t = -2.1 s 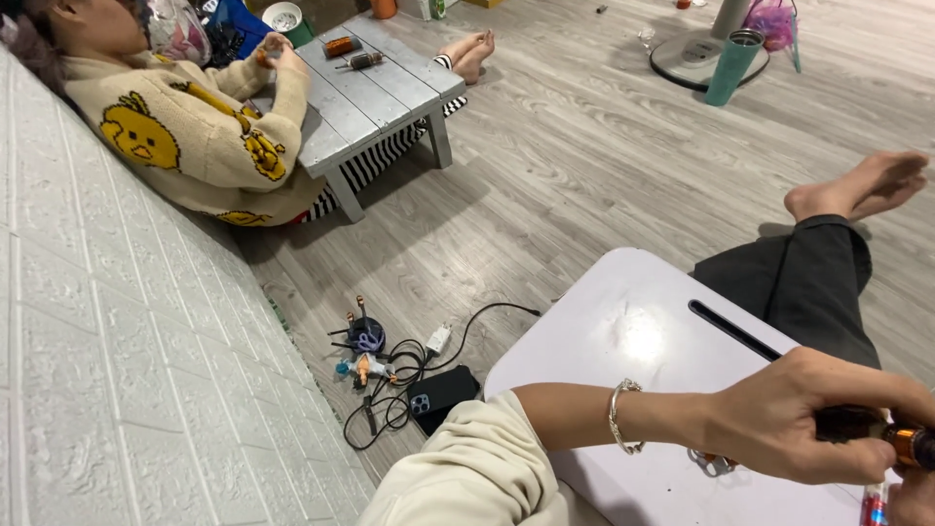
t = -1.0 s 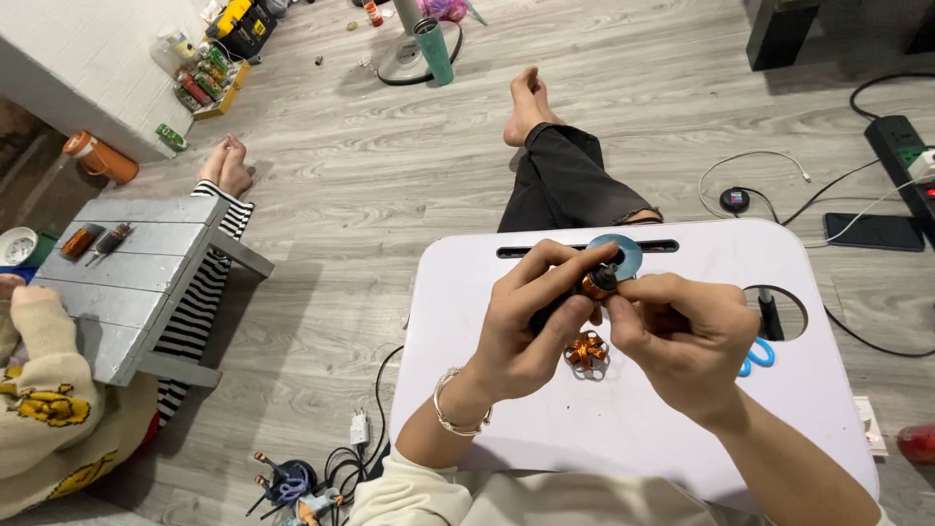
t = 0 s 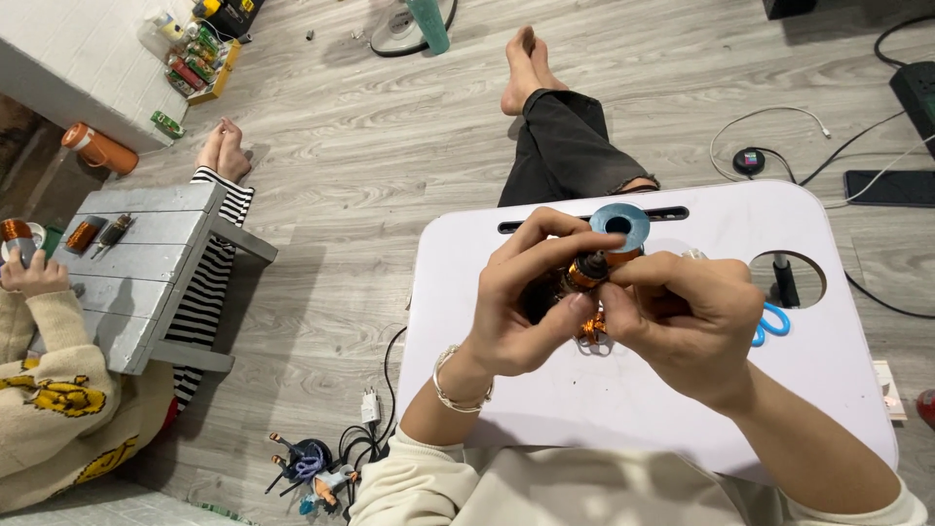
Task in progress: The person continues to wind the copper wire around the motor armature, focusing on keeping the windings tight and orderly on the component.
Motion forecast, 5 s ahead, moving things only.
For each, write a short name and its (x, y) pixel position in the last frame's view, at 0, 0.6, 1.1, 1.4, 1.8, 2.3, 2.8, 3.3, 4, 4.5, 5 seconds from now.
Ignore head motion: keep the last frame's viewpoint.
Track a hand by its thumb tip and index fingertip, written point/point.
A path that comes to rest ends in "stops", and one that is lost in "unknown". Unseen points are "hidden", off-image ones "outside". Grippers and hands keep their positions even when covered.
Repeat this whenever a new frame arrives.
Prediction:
motor armature with copper windings: (570, 279) (575, 279) (561, 290) (553, 297) (561, 295) (578, 286) (581, 290) (574, 294) (580, 287) (586, 279) (564, 294)
left hand: (586, 294)/(614, 237) (571, 288)/(595, 235) (565, 299)/(594, 262) (562, 308)/(589, 276) (579, 310)/(602, 253) (573, 299)/(598, 237) (580, 309)/(595, 240) (588, 308)/(606, 248) (570, 299)/(611, 244) (576, 290)/(597, 232) (566, 308)/(601, 266)
right hand: (601, 285)/(612, 294) (613, 283)/(613, 282) (595, 301)/(594, 289) (590, 309)/(594, 302) (600, 300)/(606, 300) (610, 295)/(617, 302) (621, 285)/(622, 291) (618, 293)/(623, 300) (606, 304)/(616, 306) (609, 286)/(613, 290) (616, 296)/(612, 301)

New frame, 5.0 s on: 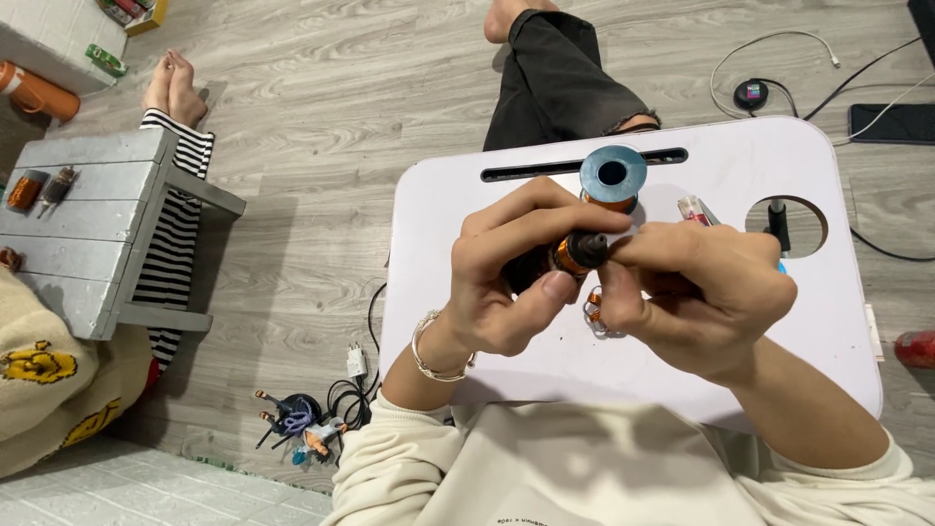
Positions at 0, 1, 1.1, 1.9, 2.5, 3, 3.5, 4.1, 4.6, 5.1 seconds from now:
motor armature with copper windings: (565, 256) (575, 243) (578, 244) (554, 255) (550, 252) (544, 266) (543, 268) (539, 278) (549, 272) (570, 250)
left hand: (569, 273)/(610, 220) (558, 255)/(600, 193) (561, 252)/(603, 196) (568, 265)/(598, 232) (547, 270)/(604, 235) (566, 277)/(601, 246) (559, 280)/(606, 243) (552, 293)/(601, 257) (558, 283)/(614, 228) (559, 259)/(581, 218)
right hand: (622, 254)/(618, 259) (611, 240)/(616, 246) (614, 237)/(619, 249) (601, 250)/(605, 258) (596, 247)/(600, 254) (605, 252)/(610, 265) (609, 250)/(618, 265) (599, 263)/(603, 261) (603, 261)/(610, 265) (615, 238)/(618, 238)

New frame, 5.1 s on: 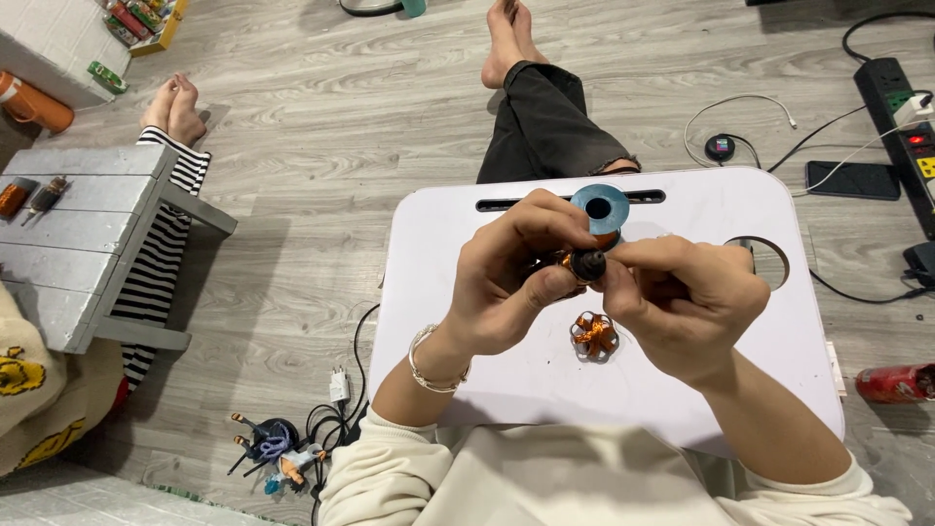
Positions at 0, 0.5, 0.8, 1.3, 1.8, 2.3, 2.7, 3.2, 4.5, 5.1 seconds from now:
motor armature with copper windings: (573, 267) (570, 273) (573, 270) (572, 260) (586, 250) (553, 276) (552, 282) (558, 286) (562, 285) (578, 275)
left hand: (563, 274)/(582, 240) (554, 255)/(609, 231) (582, 289)/(601, 219) (559, 268)/(605, 217) (583, 265)/(605, 195) (554, 285)/(600, 245) (553, 292)/(598, 263) (561, 298)/(607, 261) (568, 295)/(609, 240) (570, 292)/(603, 227)
right hand: (609, 262)/(612, 262) (614, 262)/(615, 262) (610, 270)/(616, 270) (604, 268)/(610, 264) (620, 259)/(623, 266) (594, 279)/(595, 278) (589, 287)/(599, 288) (597, 287)/(598, 288) (600, 291)/(602, 297) (610, 288)/(615, 295)

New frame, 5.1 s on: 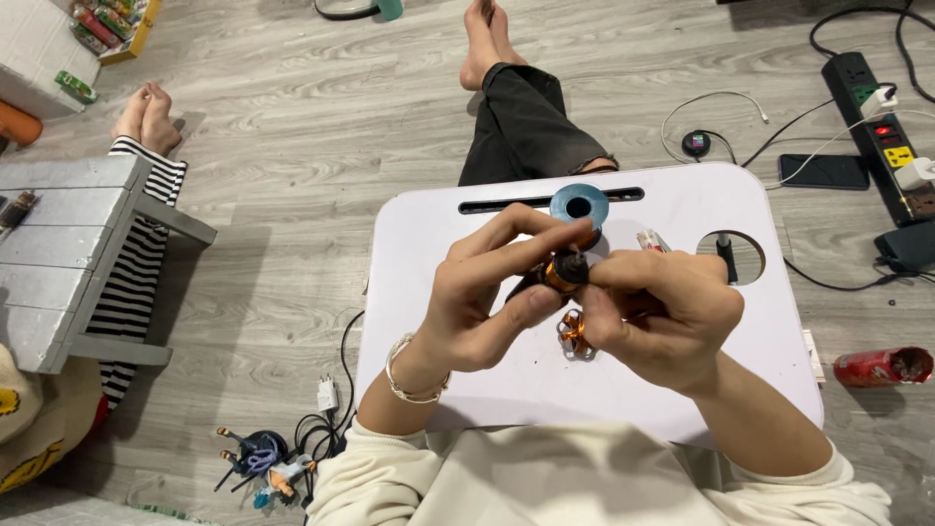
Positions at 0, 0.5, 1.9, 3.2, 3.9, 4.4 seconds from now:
motor armature with copper windings: (554, 275) (537, 287) (530, 289) (548, 262) (524, 282) (539, 269)
left hand: (547, 292)/(577, 226) (547, 296)/(582, 247) (535, 304)/(586, 266) (542, 281)/(580, 226) (535, 295)/(568, 270) (546, 283)/(567, 215)
right hand: (588, 286)/(593, 293) (579, 287)/(577, 292) (578, 278)/(589, 294) (586, 260)/(588, 267) (569, 277)/(559, 270) (576, 268)/(574, 271)

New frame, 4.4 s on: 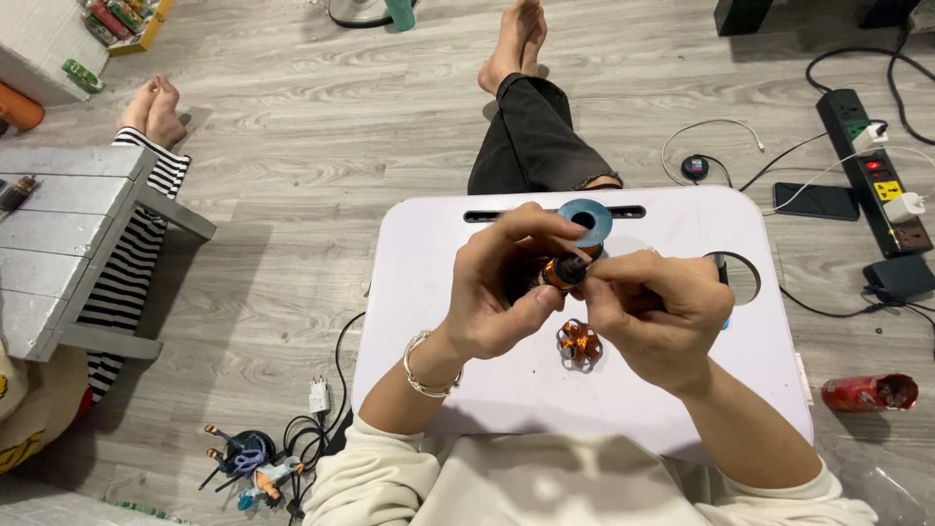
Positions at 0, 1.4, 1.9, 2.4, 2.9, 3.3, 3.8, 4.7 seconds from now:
motor armature with copper windings: (552, 275) (549, 274) (547, 278) (550, 280) (560, 284) (568, 274) (541, 291) (564, 265)
left hand: (558, 288)/(581, 224) (547, 284)/(586, 248) (549, 290)/(585, 256) (546, 286)/(587, 253) (577, 307)/(600, 224) (554, 278)/(590, 226) (549, 301)/(585, 275) (559, 276)/(584, 216)
right hand: (586, 277)/(583, 279) (583, 280)/(582, 281) (582, 280)/(582, 284) (584, 283)/(584, 287) (602, 284)/(604, 296) (594, 280)/(601, 287) (588, 292)/(592, 298) (591, 270)/(591, 276)

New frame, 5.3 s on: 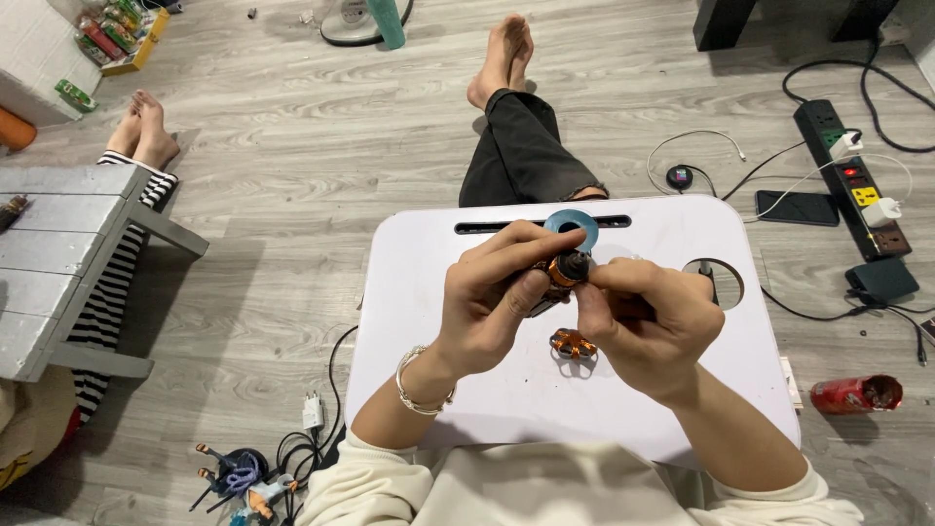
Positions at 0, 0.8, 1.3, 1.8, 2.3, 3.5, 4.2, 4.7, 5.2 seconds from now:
motor armature with copper windings: (560, 273) (552, 284) (532, 298) (553, 287) (554, 283) (560, 286) (561, 287) (556, 292) (540, 299)
left hand: (536, 272)/(569, 234) (544, 296)/(578, 242) (539, 309)/(573, 281) (554, 298)/(578, 235) (543, 292)/(580, 243) (543, 292)/(574, 249) (546, 295)/(574, 251) (536, 291)/(582, 253) (550, 317)/(581, 272)
right hand: (581, 282)/(582, 287) (579, 289)/(579, 297) (565, 305)/(568, 308) (578, 291)/(581, 299) (578, 291)/(582, 304) (582, 290)/(580, 300) (581, 292)/(582, 305) (579, 302)/(577, 307) (568, 304)/(572, 308)

